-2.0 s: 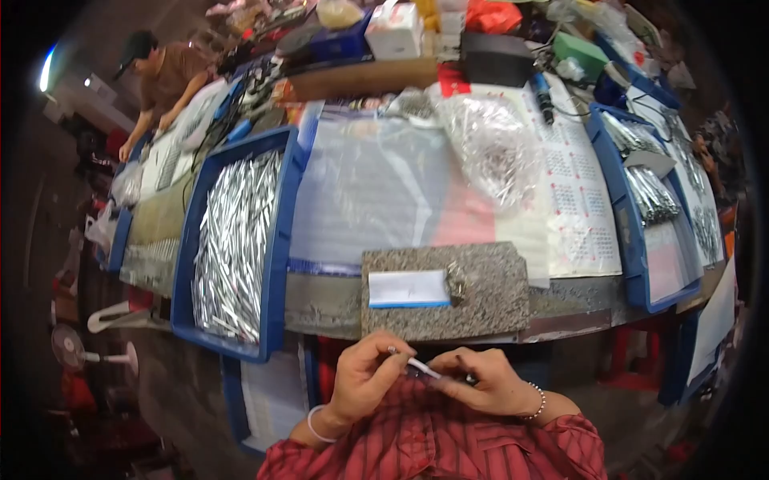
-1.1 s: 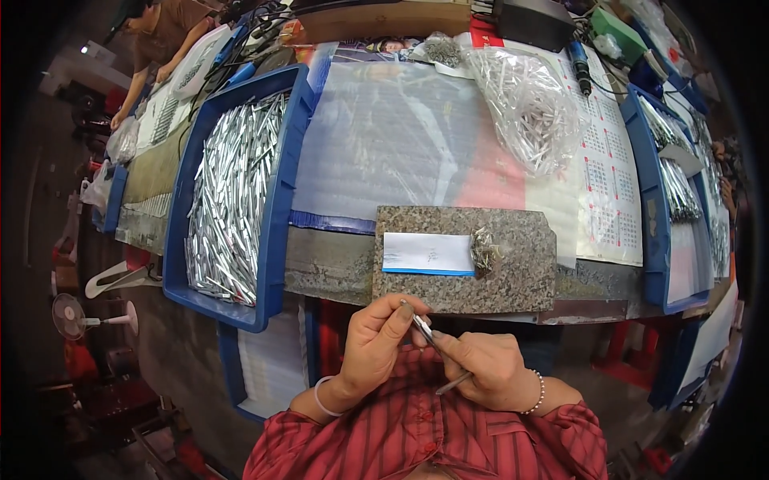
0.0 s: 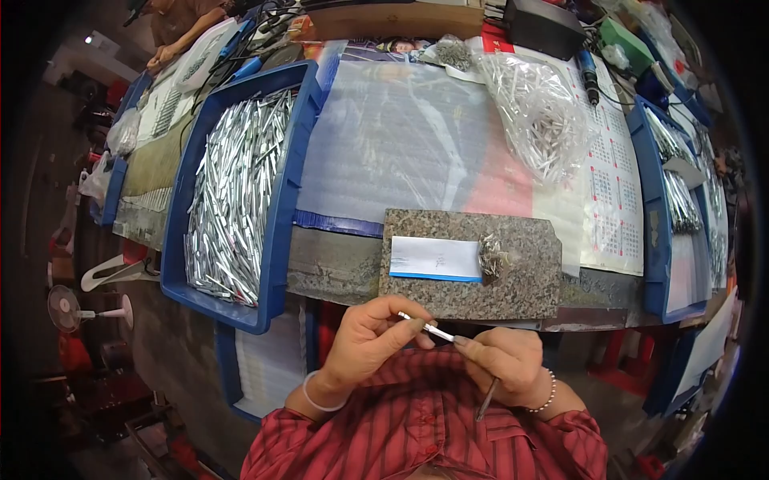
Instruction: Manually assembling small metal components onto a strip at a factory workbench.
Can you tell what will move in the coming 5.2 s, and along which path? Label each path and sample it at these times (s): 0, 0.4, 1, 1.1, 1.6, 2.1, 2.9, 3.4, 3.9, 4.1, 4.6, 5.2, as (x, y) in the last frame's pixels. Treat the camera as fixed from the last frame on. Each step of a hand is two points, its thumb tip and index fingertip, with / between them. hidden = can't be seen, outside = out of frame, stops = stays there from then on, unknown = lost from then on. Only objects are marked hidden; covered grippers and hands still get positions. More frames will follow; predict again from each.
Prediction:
dark metal hand tool: (488, 397) (506, 294) (497, 274) (512, 268) (500, 277) (474, 265) (425, 263) (537, 267) (535, 275) (528, 280) (520, 295) (508, 295)
silver metal strip: (433, 330) (442, 266) (438, 254) (442, 252) (430, 256) (418, 256) (401, 255) (432, 255) (443, 313) (438, 317) (436, 320) (426, 320)
left hand: (413, 324)/(423, 316) (414, 272)/(416, 263) (412, 262)/(417, 250) (414, 263)/(419, 249) (405, 260)/(404, 249) (397, 262)/(400, 250) (393, 258)/(393, 248) (389, 255)/(389, 251) (389, 313)/(387, 310) (390, 321)/(388, 318) stops
right hand: (466, 355)/(456, 341) (489, 293)/(488, 265) (466, 272)/(470, 255) (469, 269)/(477, 248) (456, 261)/(464, 258) (423, 261)/(433, 252) (398, 262)/(416, 253) (488, 252)/(491, 248) (497, 299)/(485, 291) (483, 309)/(475, 304) (474, 318)/(470, 312) (465, 321)/(461, 315)

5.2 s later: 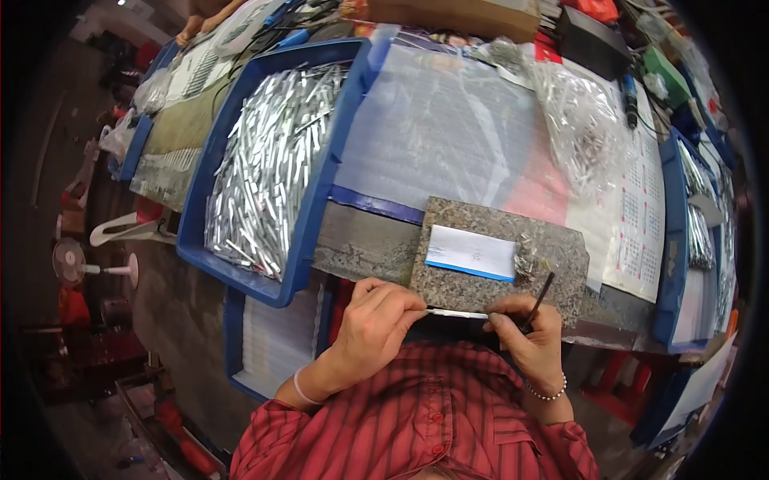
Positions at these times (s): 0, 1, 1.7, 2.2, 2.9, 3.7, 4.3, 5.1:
dark metal hand tool: (538, 301) (473, 331) (445, 354) (439, 353) (435, 353) (559, 253) (618, 182) (625, 235)
silver metal strip: (457, 313) (249, 280) hidden hidden hidden hidden hidden hidden
silver metal strip: hidden hidden hidden hidden hidden (487, 318) (450, 342) (458, 343)
left hand: (419, 313)/(418, 309) (243, 279)/(241, 278) (233, 248)/(236, 235) (249, 238)/(250, 233) (197, 237)/(195, 236) (475, 333)/(492, 308) (436, 329)/(451, 325) (455, 322)/(469, 311)
right hand: (493, 320)/(490, 314) (447, 336)/(440, 329) (435, 357)/(431, 345) (445, 363)/(441, 351) (446, 362)/(444, 353) (499, 351)/(497, 342) (594, 205)/(593, 200) (609, 251)/(614, 254)

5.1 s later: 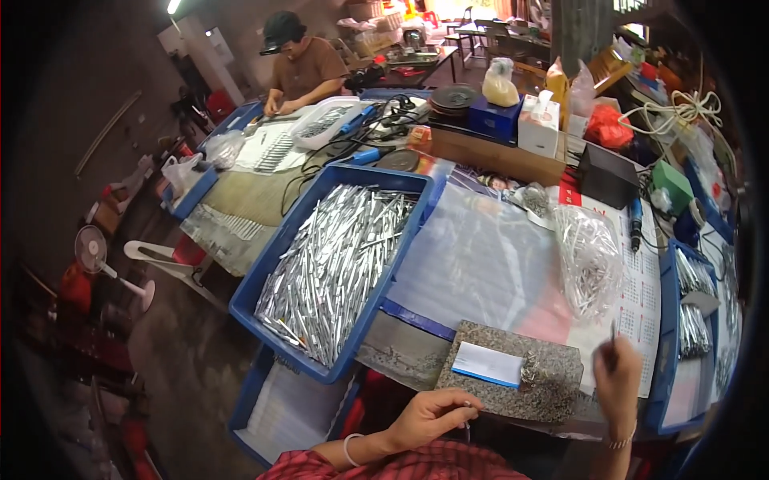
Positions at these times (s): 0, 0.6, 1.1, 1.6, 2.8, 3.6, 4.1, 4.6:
dark metal hand tool: (613, 342) (596, 385) (576, 425) (516, 445) (472, 469) (569, 392) (543, 392) (518, 386)
silver metal strip: (467, 428) (508, 430) (488, 459) (485, 433) (480, 424) (493, 360) (492, 360) (478, 357)
small white insert: hidden (519, 432) (545, 429) (489, 417) hidden hidden hidden hidden
left hand: (467, 412)/(479, 405) (489, 430)/(493, 423) (496, 430)/(506, 433) (477, 398)/(491, 400) (468, 421)/(473, 420) (466, 366)/(479, 351) (465, 368)/(479, 351) (457, 361)/(467, 352)
right hand: (598, 357)/(603, 358) (534, 437)/(537, 436) (524, 434)/(524, 433) (499, 438)/(502, 423) (494, 438)/(484, 425) (551, 380)/(545, 367) (509, 372)/(518, 366) (486, 371)/(495, 359)

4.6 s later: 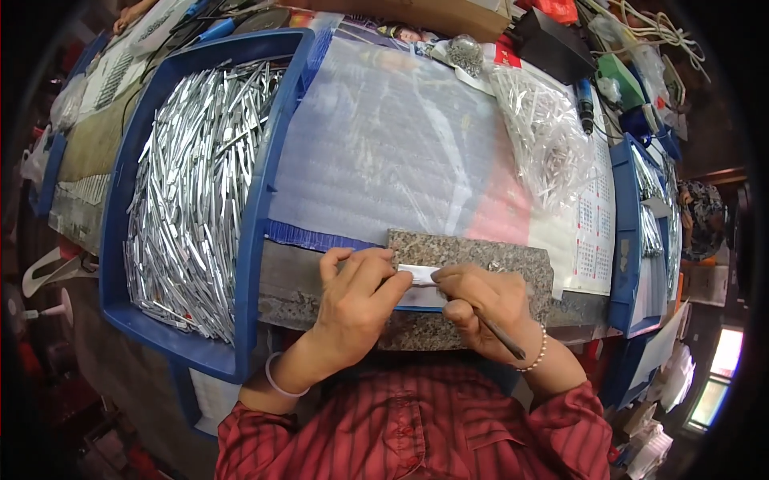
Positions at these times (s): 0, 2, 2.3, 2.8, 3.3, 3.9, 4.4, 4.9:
dark metal hand tool: (495, 330) (538, 318) (530, 333) (518, 339) (437, 373) (410, 385) (385, 396) (414, 396)
silver metal strip: (422, 284) (451, 351) (443, 364) (431, 367) (326, 377) (187, 320) hidden hidden
left hand: (393, 293)/(405, 281) (393, 357)/(398, 356) (397, 372)/(403, 370) (389, 377)/(391, 372) (300, 391)/(301, 385) (182, 318)/(180, 316) (142, 403)/(132, 393) unknown
right hand: (444, 312)/(453, 294) (497, 345)/(491, 328) (480, 359)/(479, 352) (466, 363)/(466, 356) (410, 391)/(406, 377) (395, 393)/(390, 386) (387, 403)/(377, 393) (410, 406)/(406, 394)

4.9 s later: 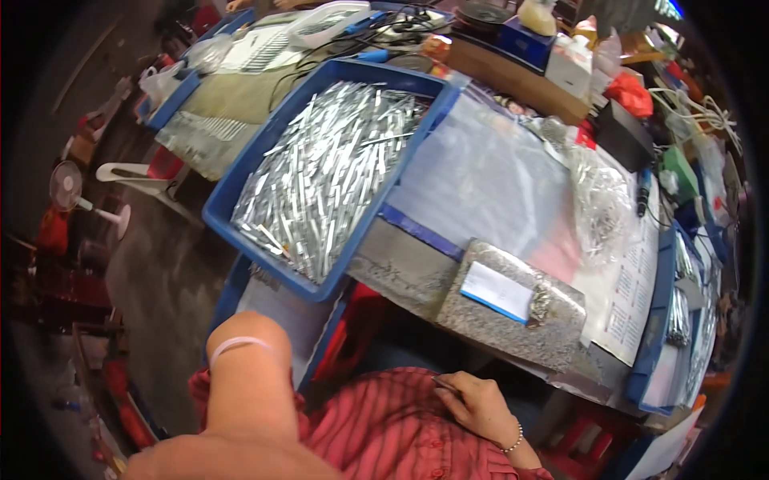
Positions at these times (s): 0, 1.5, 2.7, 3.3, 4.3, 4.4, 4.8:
dark metal hand tool: (447, 386) (410, 382) (656, 416) (598, 395) (635, 307) (637, 269) (590, 206)
silver metal strip: hidden hidden (453, 319) (459, 333) (470, 342) (464, 342) (452, 345)
right hand: (440, 394)/(441, 382) (425, 393)/(433, 385) (655, 460)/(633, 469) (548, 389)/(554, 365) (601, 305)/(600, 304) (613, 274)/(614, 272) (593, 228)/(596, 226)

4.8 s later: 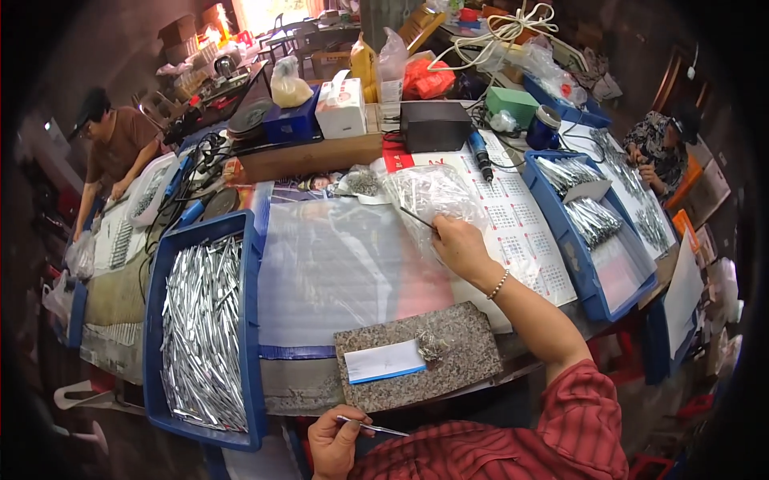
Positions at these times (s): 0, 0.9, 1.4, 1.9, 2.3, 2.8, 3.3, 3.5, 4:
dark metal hand tool: (421, 221) (476, 386) (456, 414) (465, 412) (451, 441) (460, 416) (459, 444) (469, 434) (441, 382)
silver metal strip: (373, 427) (416, 415) (418, 425) (415, 418) (409, 413) (405, 417) (402, 416) (401, 410) (390, 363)
small white insert: hidden (427, 406) (417, 409) (414, 405) (407, 408) (402, 413) (400, 412) (407, 410) hidden
left hand: (357, 421)/(362, 416) (399, 404)/(405, 393) (398, 404)/(402, 391) (382, 400)/(393, 387) (389, 401)/(398, 390) (387, 407)/(397, 400) (382, 407)/(392, 400) (384, 408)/(392, 400) (370, 370)/(368, 365)
right hand: (437, 236)/(439, 232) (448, 415)/(438, 406) (442, 415)/(431, 404) (441, 414)/(430, 404) (436, 426)/(419, 412) (433, 429)/(415, 417) (426, 430)/(413, 421) (434, 418)/(421, 409) (423, 368)/(418, 350)

